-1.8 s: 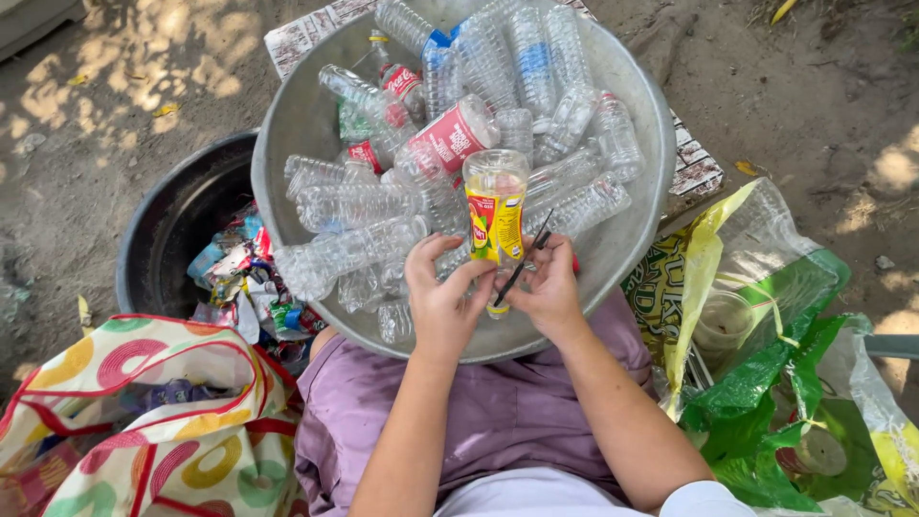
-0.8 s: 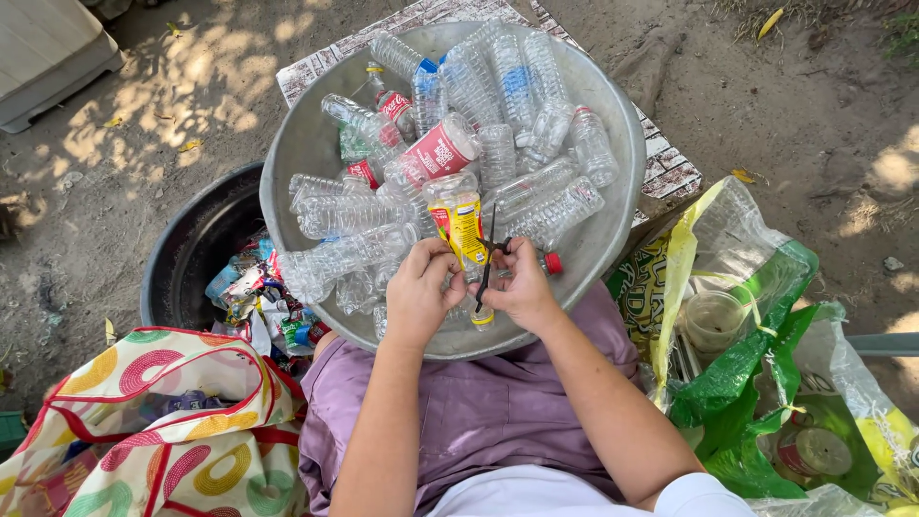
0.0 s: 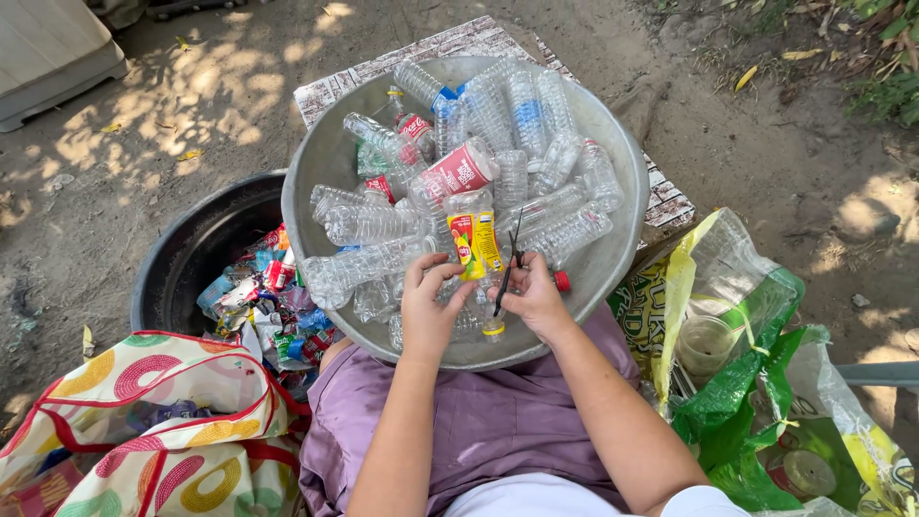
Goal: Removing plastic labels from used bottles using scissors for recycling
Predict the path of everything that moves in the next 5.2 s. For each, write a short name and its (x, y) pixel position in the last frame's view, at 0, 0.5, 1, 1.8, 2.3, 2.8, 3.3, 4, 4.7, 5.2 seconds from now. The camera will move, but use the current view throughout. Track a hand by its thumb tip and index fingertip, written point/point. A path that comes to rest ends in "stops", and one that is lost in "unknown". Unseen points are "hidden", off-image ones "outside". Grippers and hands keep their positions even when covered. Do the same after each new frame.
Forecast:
clear bottle with yellow Lipton label: (475, 248) (478, 253) (470, 259) (479, 260) (488, 253) (486, 256) (494, 263) (500, 273) (494, 286) (485, 302)
black scissors: (510, 260) (512, 262) (511, 262) (513, 252) (523, 248) (528, 254) (528, 271) (531, 260) (520, 265) (512, 281)
left hand: (476, 280)/(463, 267) (454, 275)/(453, 277) (425, 260)/(432, 262) (427, 256)/(436, 256) (467, 267)/(443, 253) (475, 282)/(466, 275) (474, 286)/(473, 280) (457, 307)/(449, 276) (462, 349)/(453, 361) (465, 368)/(450, 375)
right hand: (488, 293)/(514, 263) (489, 293)/(512, 265) (489, 293)/(501, 264) (489, 277)/(511, 256) (498, 271)/(521, 253) (503, 276)/(521, 254) (504, 282)/(526, 260) (507, 287)/(534, 262) (502, 293)/(524, 271) (497, 308)/(515, 289)

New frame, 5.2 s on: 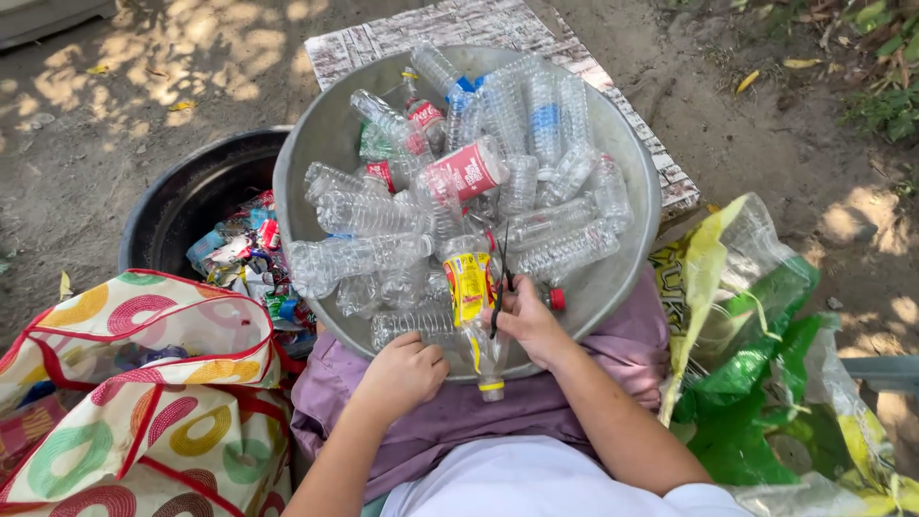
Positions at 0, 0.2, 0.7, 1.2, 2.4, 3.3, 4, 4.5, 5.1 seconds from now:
clear bottle with yellow Lipton label: (472, 300) (473, 297) (507, 283) (486, 260) (482, 264) (482, 259) (485, 269) stops
black scissors: (501, 281) (507, 277) (543, 276) (518, 271) (521, 279) (526, 274) (526, 278) (535, 272) (533, 276)
left hand: (448, 367)/(432, 372) (436, 385)/(427, 376) (422, 394)/(424, 383) (508, 319)/(474, 265) (459, 283)/(448, 286) (472, 288)/(469, 288) (471, 286)/(471, 296) (466, 286)/(472, 288) (480, 292)/(474, 298)
right hand: (484, 309)/(504, 289) (491, 305)/(505, 285) (528, 303)/(536, 276) (494, 284)/(513, 258) (500, 305)/(509, 254) (506, 302)/(514, 259) (504, 306)/(521, 279) stops

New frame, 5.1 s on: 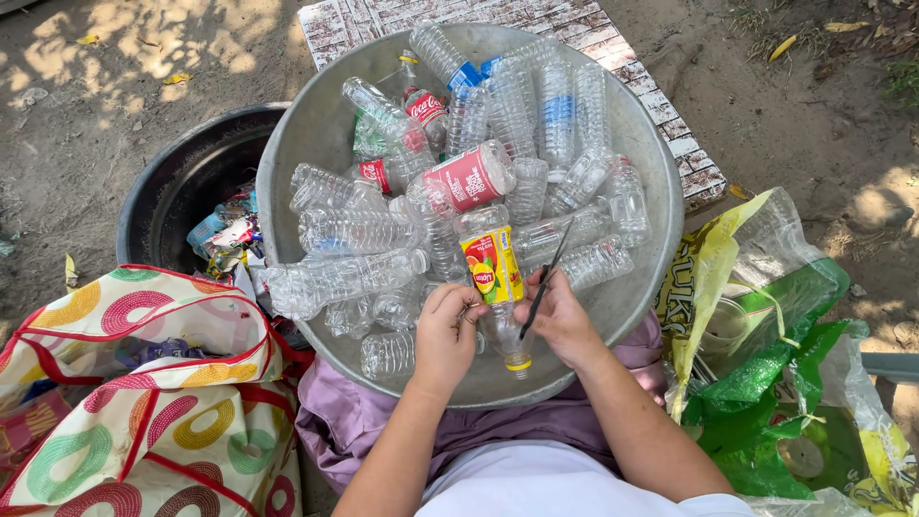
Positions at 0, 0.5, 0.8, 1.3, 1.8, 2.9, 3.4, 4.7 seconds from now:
black scissors: (546, 280) (519, 293) (519, 292) (535, 290) (525, 293) (531, 290) (527, 290) (515, 302)
left hand: (488, 302)/(481, 309) (486, 299)/(477, 307) (482, 294)/(477, 303) (506, 309)/(490, 297) (490, 299)/(488, 306) (497, 307)/(490, 307) (488, 311)/(488, 303) (489, 300)/(482, 297)
right hand: (519, 310)/(536, 280) (494, 335)/(526, 287) (500, 332)/(530, 286) (514, 327)/(536, 273) (505, 335)/(520, 272) (514, 337)/(523, 268) (514, 335)/(521, 271) (499, 341)/(520, 277)

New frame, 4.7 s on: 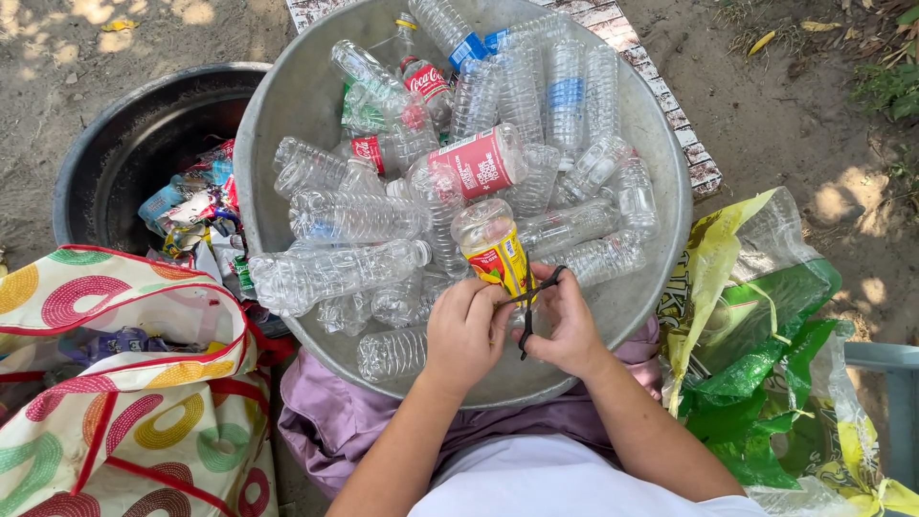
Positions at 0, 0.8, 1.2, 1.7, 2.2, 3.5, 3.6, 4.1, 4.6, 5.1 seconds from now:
clear bottle with yellow Lipton label: (498, 264) (500, 264) (497, 268) (503, 264) (519, 276) (511, 271) (511, 270) (506, 266) (508, 271) (497, 265)
black scissors: (528, 299) (534, 291) (591, 301) (560, 368) (561, 355) (563, 363) (563, 363) (570, 365) stops
left hand: (512, 299)/(503, 295) (502, 303)/(499, 302) (499, 302)/(495, 302) (503, 301)/(501, 302) (515, 305)/(510, 306) (491, 285)/(471, 259) (504, 281)/(470, 249) (530, 280)/(492, 256) (518, 283)/(499, 248) (495, 275)/(486, 243)
right hand: (510, 339)/(534, 272) (517, 331)/(533, 271) (547, 338)/(553, 282) (569, 414)/(559, 420) (569, 389)/(561, 406) (572, 400)/(570, 407) (571, 402)/(570, 409) (580, 408)/(579, 410) (580, 420)/(576, 409) (586, 420)/(580, 414)

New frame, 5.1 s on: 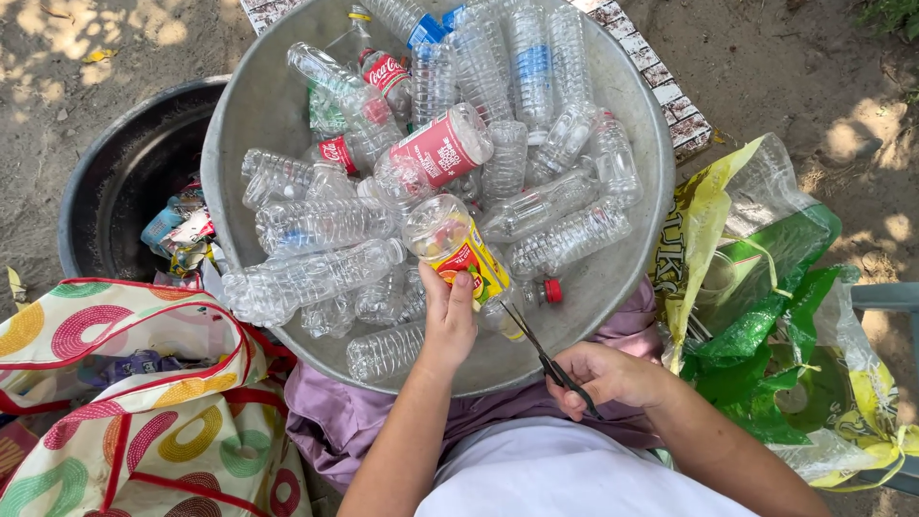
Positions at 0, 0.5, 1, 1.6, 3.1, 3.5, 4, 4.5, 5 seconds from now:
left hand: (463, 275)/(453, 244) (473, 281)/(453, 245) (466, 280)/(451, 244) (469, 283)/(452, 248) (455, 272)/(445, 243) (450, 276)/(445, 237) (446, 282)/(449, 241) (438, 279)/(445, 234) (448, 286)/(436, 245)

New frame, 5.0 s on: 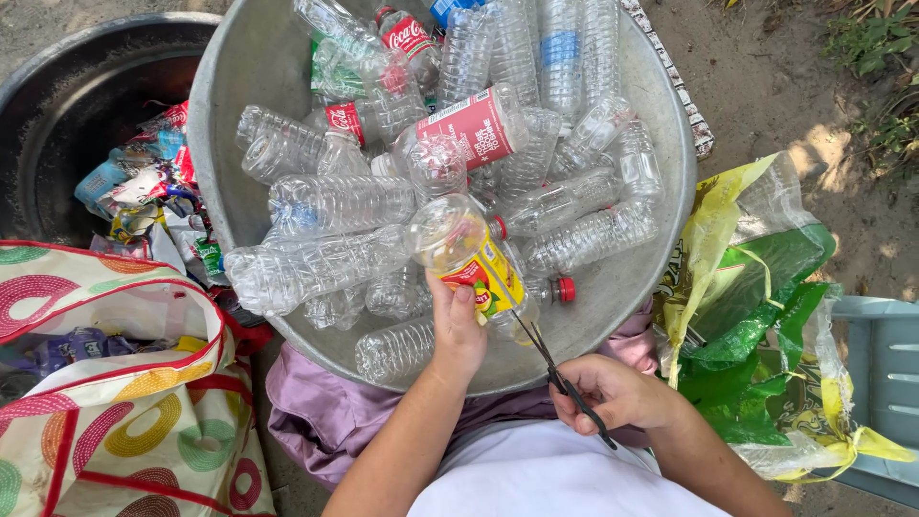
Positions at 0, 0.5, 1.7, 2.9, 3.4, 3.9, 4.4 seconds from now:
clear bottle with yellow Lipton label: (474, 269) (473, 273) (469, 288) (483, 277) (491, 246) (503, 238) (489, 238)
black scissors: (556, 373) (556, 377) (553, 390) (550, 282) (549, 281) (543, 284) (527, 283)
left hand: (468, 287)/(451, 240) (469, 296)/(453, 251) (444, 310)/(453, 258) (474, 297)/(449, 258) (517, 312)/(446, 249) (521, 290)/(516, 290) (503, 282)/(492, 290)
right hand: (586, 429)/(578, 415) (587, 433)/(578, 417) (574, 454)/(570, 434) (529, 312)/(554, 274) (518, 330)/(550, 277) (517, 322)/(555, 274) (510, 325)/(543, 282)

